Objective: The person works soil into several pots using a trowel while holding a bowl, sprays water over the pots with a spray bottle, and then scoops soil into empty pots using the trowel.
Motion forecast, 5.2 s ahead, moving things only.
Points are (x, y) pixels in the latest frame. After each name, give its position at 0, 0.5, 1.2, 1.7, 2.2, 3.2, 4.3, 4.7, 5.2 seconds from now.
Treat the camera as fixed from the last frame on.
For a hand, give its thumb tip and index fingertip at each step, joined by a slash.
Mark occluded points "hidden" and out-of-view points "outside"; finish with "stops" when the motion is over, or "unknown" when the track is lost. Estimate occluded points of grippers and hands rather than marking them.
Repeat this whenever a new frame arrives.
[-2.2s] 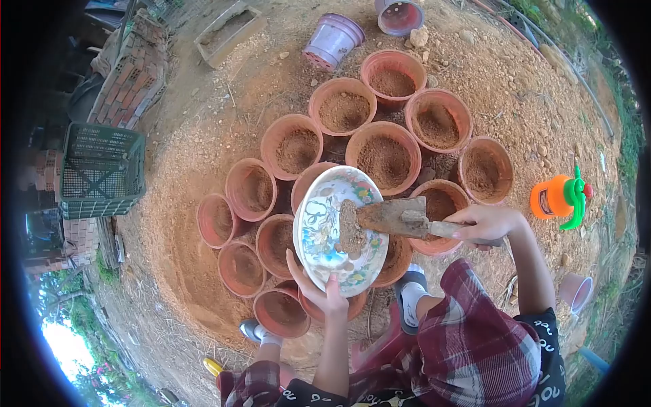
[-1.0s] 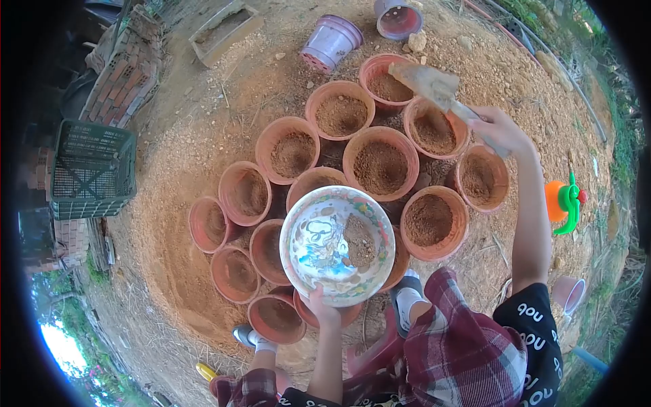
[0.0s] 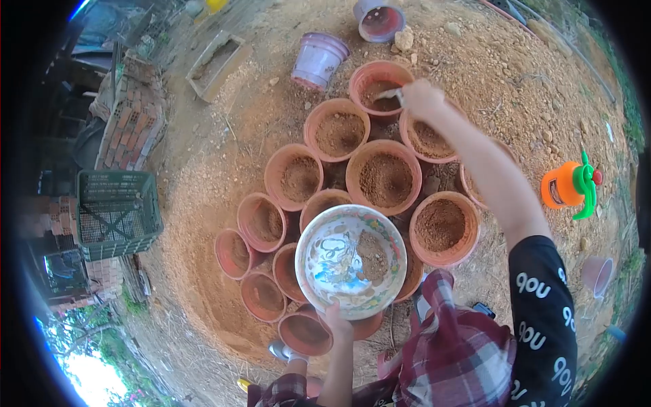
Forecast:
metal hand trowel: (390, 95) (385, 91) (396, 107) (389, 91) (389, 108) (393, 94) (387, 90) (387, 110) (387, 88)
right hand: (411, 96)/(410, 95) (403, 93)/(402, 94) (424, 122)/(424, 123) (404, 94)/(410, 87) (405, 107)/(409, 107) (420, 98)/(425, 87) (406, 91)/(404, 78) (404, 127)/(403, 123) (409, 108)/(411, 112)

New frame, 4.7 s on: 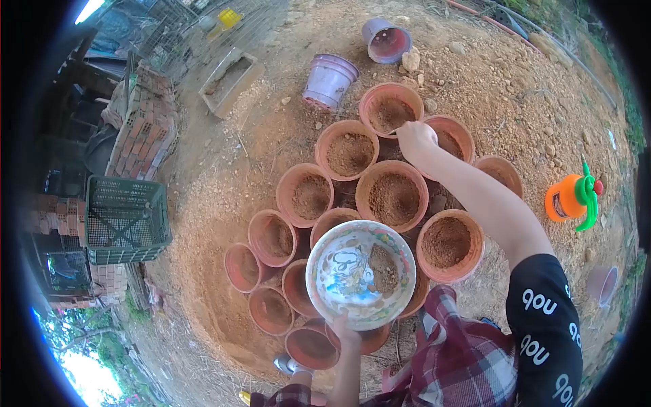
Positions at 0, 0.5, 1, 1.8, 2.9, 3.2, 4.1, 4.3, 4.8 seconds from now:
metal hand trowel: (396, 131) (396, 110) (404, 111) (398, 122) (399, 114) (397, 130) (393, 112) (392, 110) (398, 106)
right hand: (412, 148)/(411, 144) (417, 130)/(418, 133) (435, 116)/(428, 108) (427, 124)/(419, 114) (436, 120)/(426, 108) (418, 142)/(416, 132) (413, 113)/(411, 106) (420, 112)/(412, 103) (426, 108)/(431, 109)

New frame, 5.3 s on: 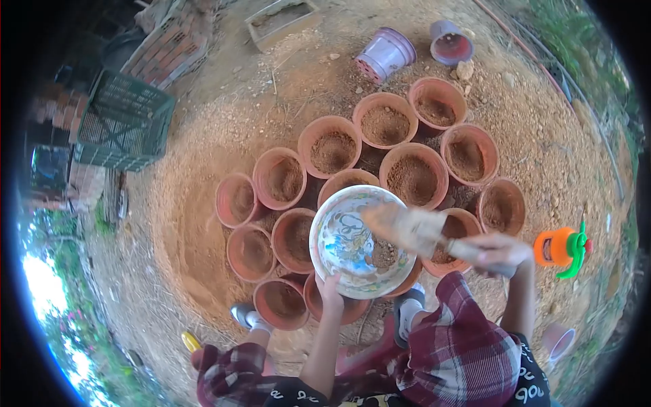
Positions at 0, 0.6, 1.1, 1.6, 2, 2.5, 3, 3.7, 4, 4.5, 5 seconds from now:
white floral patterned bowl: (361, 242) (457, 266) (512, 299) (524, 313) hidden hidden hidden (513, 311) (511, 317) stops
metal hand trowel: (422, 232) (475, 293) (505, 318) hidden hidden hidden hidden (504, 320) stops
orange spray bottle with green top: (560, 249) (560, 249) (560, 249) (560, 249) (560, 249) (560, 249) (560, 249) (560, 249) (560, 249) (558, 251) (517, 292)
left hand: (331, 275)/(321, 257) (402, 269)/(409, 251) (259, 364)/(316, 292) unknown
right hand: (481, 258)/(459, 247) (496, 300)/(482, 305) (507, 326)/(499, 326) (500, 316)/(496, 313) (496, 314)/(492, 312) (484, 294)/(479, 294) (498, 279)/(492, 280) (495, 322)/(493, 323) (554, 302)/(557, 308) (593, 240)/(583, 236) (593, 240)/(571, 270)

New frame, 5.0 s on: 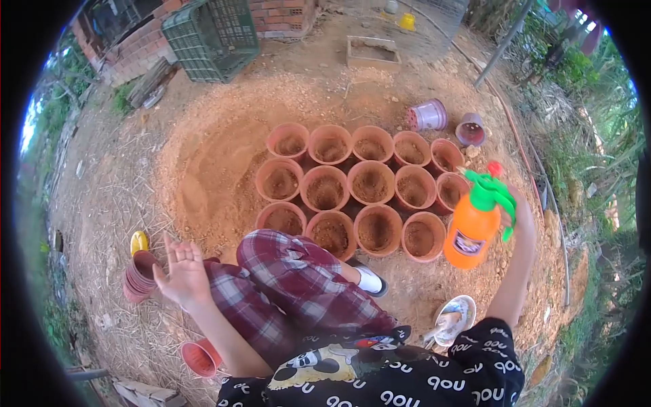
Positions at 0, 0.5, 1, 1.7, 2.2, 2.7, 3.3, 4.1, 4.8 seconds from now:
orange spray bottle with green top: (476, 222) (364, 156) (485, 213) (379, 171) (371, 193) (512, 251) (425, 178) (467, 197) (417, 170)
left hand: (154, 263)/(166, 234) (154, 255)/(167, 226) (158, 250)/(170, 222) (137, 275)/(145, 246) (137, 280)/(140, 254) (144, 259)/(151, 239) (145, 261)/(156, 233) (228, 149)/(233, 128) (208, 141)/(220, 125)
right hand: (511, 183)/(503, 198) (368, 106)/(368, 120) (502, 171)/(498, 182) (375, 136)/(382, 154) (359, 160)/(377, 173) (510, 218)/(514, 229) (427, 134)/(432, 148) (486, 162)/(481, 179) (432, 136)/(432, 156)

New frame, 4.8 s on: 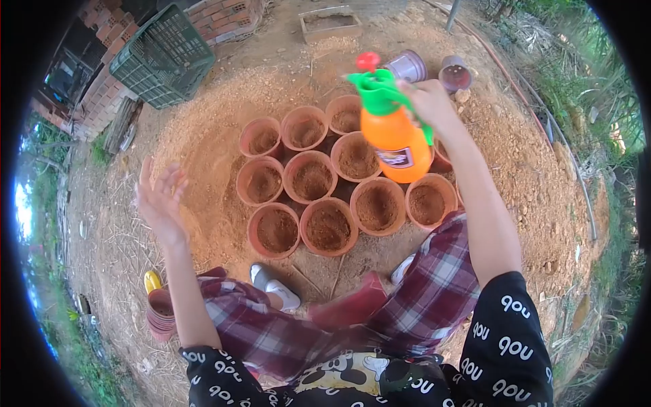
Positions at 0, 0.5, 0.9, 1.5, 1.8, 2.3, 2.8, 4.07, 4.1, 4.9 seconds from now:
orange spray bottle with green top: (392, 130) (372, 191) (496, 201) (515, 176) (476, 131) (364, 125) (308, 176) (412, 140) (407, 140) (496, 196)
left hand: (136, 181)/(152, 157) (155, 187)/(154, 174) (145, 210)/(143, 198) (141, 195)/(143, 183) (142, 190)/(142, 175) (138, 192)/(136, 180) (136, 192)/(136, 179) (167, 182)/(159, 167) stops
right hand: (396, 83)/(403, 108) (357, 148)/(375, 166) (501, 164)/(505, 180) (544, 138)/(540, 150) (501, 89)/(498, 103) (356, 70)/(365, 90) (278, 138)/(299, 153) (417, 86)/(423, 107) (413, 84)/(418, 106) (511, 156)/(510, 171)

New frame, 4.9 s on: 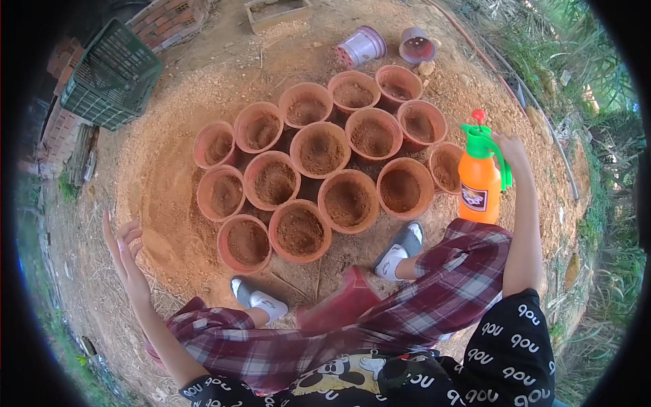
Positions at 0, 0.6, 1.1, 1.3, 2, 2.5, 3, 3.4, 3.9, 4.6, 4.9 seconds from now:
orange spray bottle with green top: (479, 178) (487, 180) (388, 117) (318, 129) (274, 210) (446, 211) (502, 206) (478, 149) (322, 123) (285, 214) (384, 210)
left hand: (117, 236)/(108, 214) (117, 239)/(108, 213) (106, 255)/(93, 230) (99, 270)/(85, 246) (91, 276)/(80, 251) (120, 236)/(110, 214) (130, 224)/(118, 203) (127, 223)/(113, 199) (112, 266)/(93, 238) (107, 262)/(89, 233) (119, 238)/(105, 211)
right hand: (493, 133)/(492, 149) (507, 133)/(503, 149) (389, 52)/(396, 72) (302, 63)/(317, 81) (234, 170)/(262, 182) (448, 174)/(459, 193) (525, 167)/(521, 182) (501, 95)/(498, 113) (305, 66)/(321, 82) (245, 180)/(272, 192) (372, 178)/(392, 195)

